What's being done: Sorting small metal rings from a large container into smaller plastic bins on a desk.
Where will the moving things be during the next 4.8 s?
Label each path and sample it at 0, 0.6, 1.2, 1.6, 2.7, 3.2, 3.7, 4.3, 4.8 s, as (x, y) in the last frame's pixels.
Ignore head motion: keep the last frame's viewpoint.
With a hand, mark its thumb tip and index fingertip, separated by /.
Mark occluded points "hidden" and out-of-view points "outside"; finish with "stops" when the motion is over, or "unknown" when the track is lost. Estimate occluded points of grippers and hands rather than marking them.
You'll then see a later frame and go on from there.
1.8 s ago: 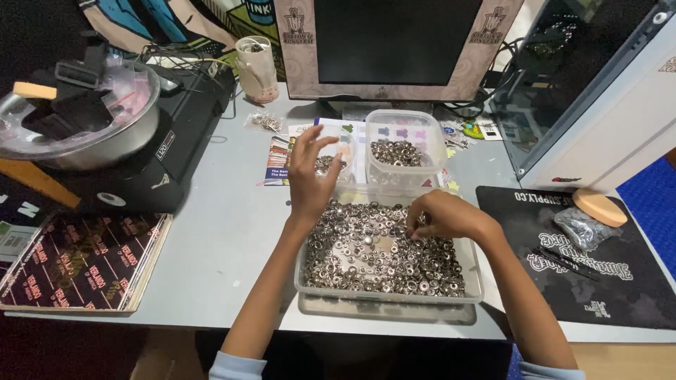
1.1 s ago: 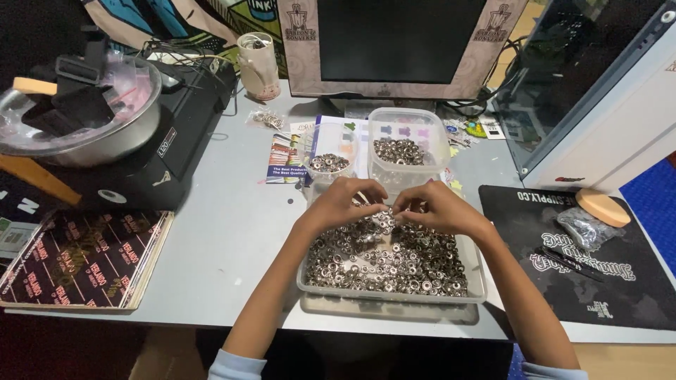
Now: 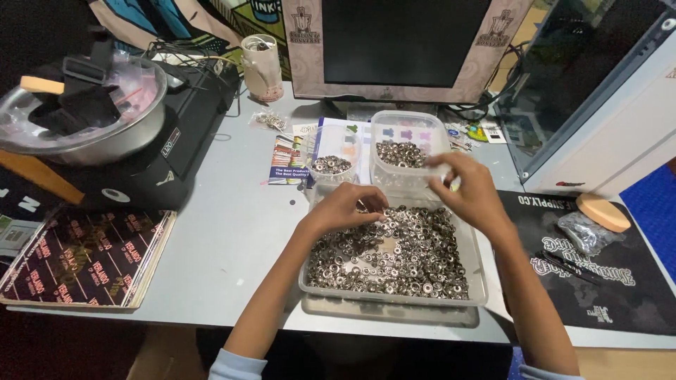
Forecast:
left hand: (382, 224)/(387, 210) (385, 221)/(387, 208) (381, 199)/(385, 196) (383, 200)/(385, 201) (385, 207)/(385, 200) (345, 159)/(341, 138) (385, 213)/(387, 199) (379, 195)/(380, 191) (329, 152)/(334, 140)
right hand: (429, 181)/(426, 165) (414, 279)/(413, 257) (383, 226)/(379, 221) (391, 216)/(388, 210) (392, 210)/(394, 197) (394, 242)/(390, 237) (390, 208)/(391, 206) (391, 208)/(385, 205) (405, 236)/(401, 228)

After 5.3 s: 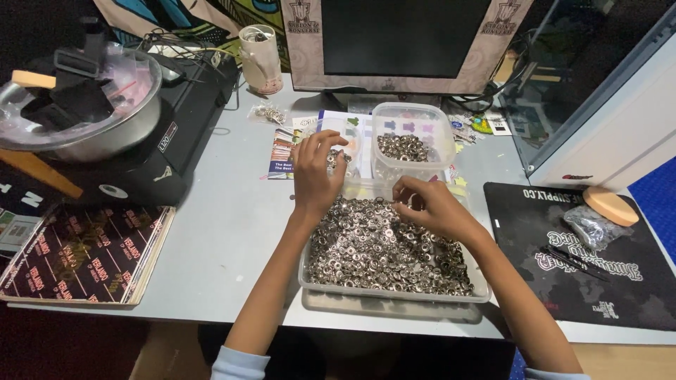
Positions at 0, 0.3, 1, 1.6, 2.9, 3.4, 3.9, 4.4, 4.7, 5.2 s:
round clear plastic tub: (337, 156) (337, 156) (326, 149) (312, 137) (342, 145) (341, 139) stops
left hand: (340, 153)/(345, 146) (350, 164)/(347, 152) (344, 158)/(315, 141) (328, 139)/(305, 137) (345, 164)/(332, 151) (358, 151)/(351, 134) (372, 206)/(381, 189) (366, 212)/(370, 195) (369, 206)/(369, 194) (359, 178)/(357, 172)
right hand: (393, 208)/(393, 199) (399, 187)/(401, 175) (439, 170)/(441, 158) (445, 161)/(450, 156) (437, 171)/(438, 159) (380, 240)/(368, 221) (416, 240)/(412, 242) (380, 198)/(373, 196) (386, 202)/(384, 191) (379, 223)/(372, 220)

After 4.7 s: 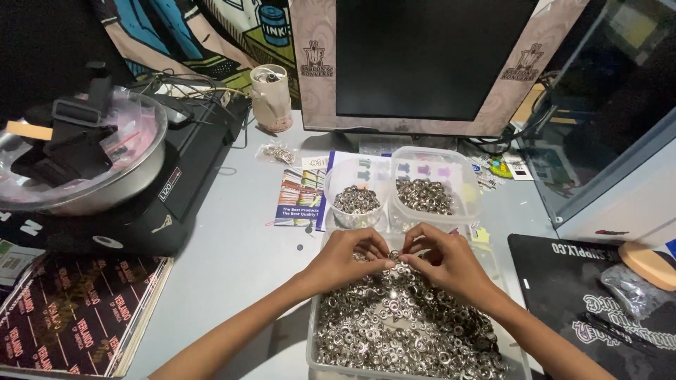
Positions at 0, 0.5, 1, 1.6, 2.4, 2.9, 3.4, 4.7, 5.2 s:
left hand: (387, 268)/(386, 253) (376, 234)/(374, 227) (371, 219)/(378, 204) (390, 266)/(389, 259) (378, 292)/(389, 272) (378, 294)/(388, 276) (381, 275)/(392, 266) (383, 282)/(389, 271) (383, 286)/(389, 274)
right hand: (406, 262)/(404, 249) (398, 286)/(389, 281) (399, 307)/(390, 299) (399, 260)/(398, 257) (451, 215)/(444, 197) (444, 318)/(430, 292) (396, 311)/(392, 313) (419, 251)/(411, 243) (430, 247)/(421, 236)

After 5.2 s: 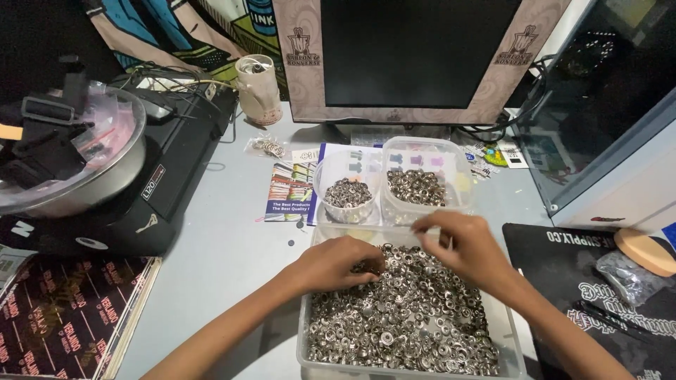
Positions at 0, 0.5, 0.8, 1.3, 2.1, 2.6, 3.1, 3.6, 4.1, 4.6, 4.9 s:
left hand: (375, 281)/(382, 269) (375, 280)/(383, 268) (380, 280)/(385, 270) (377, 281)/(382, 272) (378, 280)/(380, 275) (377, 280)/(379, 275) (368, 288)/(377, 274) (353, 274)/(371, 277) (367, 286)/(366, 282) (380, 289)/(381, 272) (384, 289)/(378, 280)
right hand: (423, 240)/(414, 228) (405, 272)/(396, 270) (395, 268)/(389, 265) (420, 238)/(411, 235) (413, 277)/(398, 272) (403, 281)/(394, 269) (405, 253)/(402, 249) (394, 280)/(387, 260) (431, 333)/(414, 335) (392, 281)/(385, 271) (393, 284)/(392, 281)

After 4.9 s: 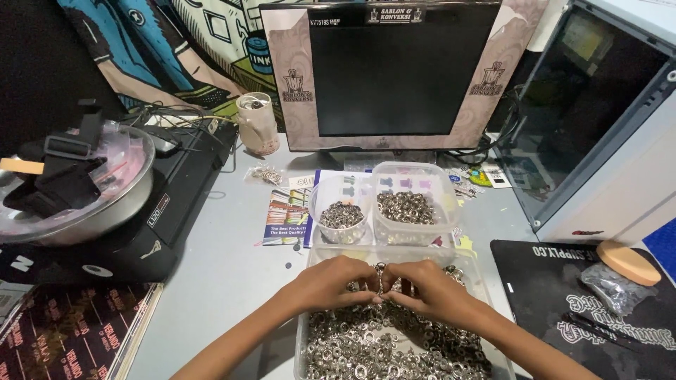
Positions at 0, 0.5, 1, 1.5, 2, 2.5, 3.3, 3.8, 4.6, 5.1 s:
left hand: (377, 303)/(371, 296) (371, 272)/(372, 267) (369, 289)/(374, 283) (369, 303)/(372, 292) (365, 303)/(367, 293) (364, 301)/(364, 294) (377, 296)/(380, 292) (373, 309)/(376, 291) (369, 316)/(375, 298) (365, 309)/(368, 304)
right hand: (386, 299)/(385, 296) (386, 280)/(382, 268) (380, 295)/(378, 288) (396, 294)/(392, 302) (413, 249)/(405, 241) (399, 307)/(392, 304) (383, 299)/(391, 296) (387, 303)/(387, 299) (420, 234)/(417, 229) (405, 279)/(396, 273)

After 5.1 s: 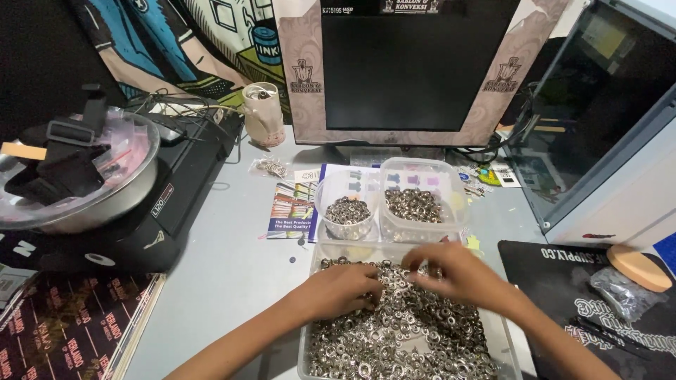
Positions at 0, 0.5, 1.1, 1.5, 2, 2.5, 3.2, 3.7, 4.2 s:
left hand: (369, 307)/(373, 302) (369, 311)/(372, 303) (370, 309)/(372, 300) (382, 299)/(385, 285) (371, 259)/(371, 258) (362, 231)/(366, 209) (389, 293)/(389, 275) (390, 284)/(385, 273) (358, 235)/(362, 230)
right hand: (412, 278)/(402, 272) (419, 300)/(423, 305) (404, 311)/(404, 306) (394, 288)/(391, 284) (395, 286)/(397, 283) (403, 299)/(400, 294) (394, 287)/(395, 284) (394, 282)/(387, 279) (394, 292)/(390, 291)

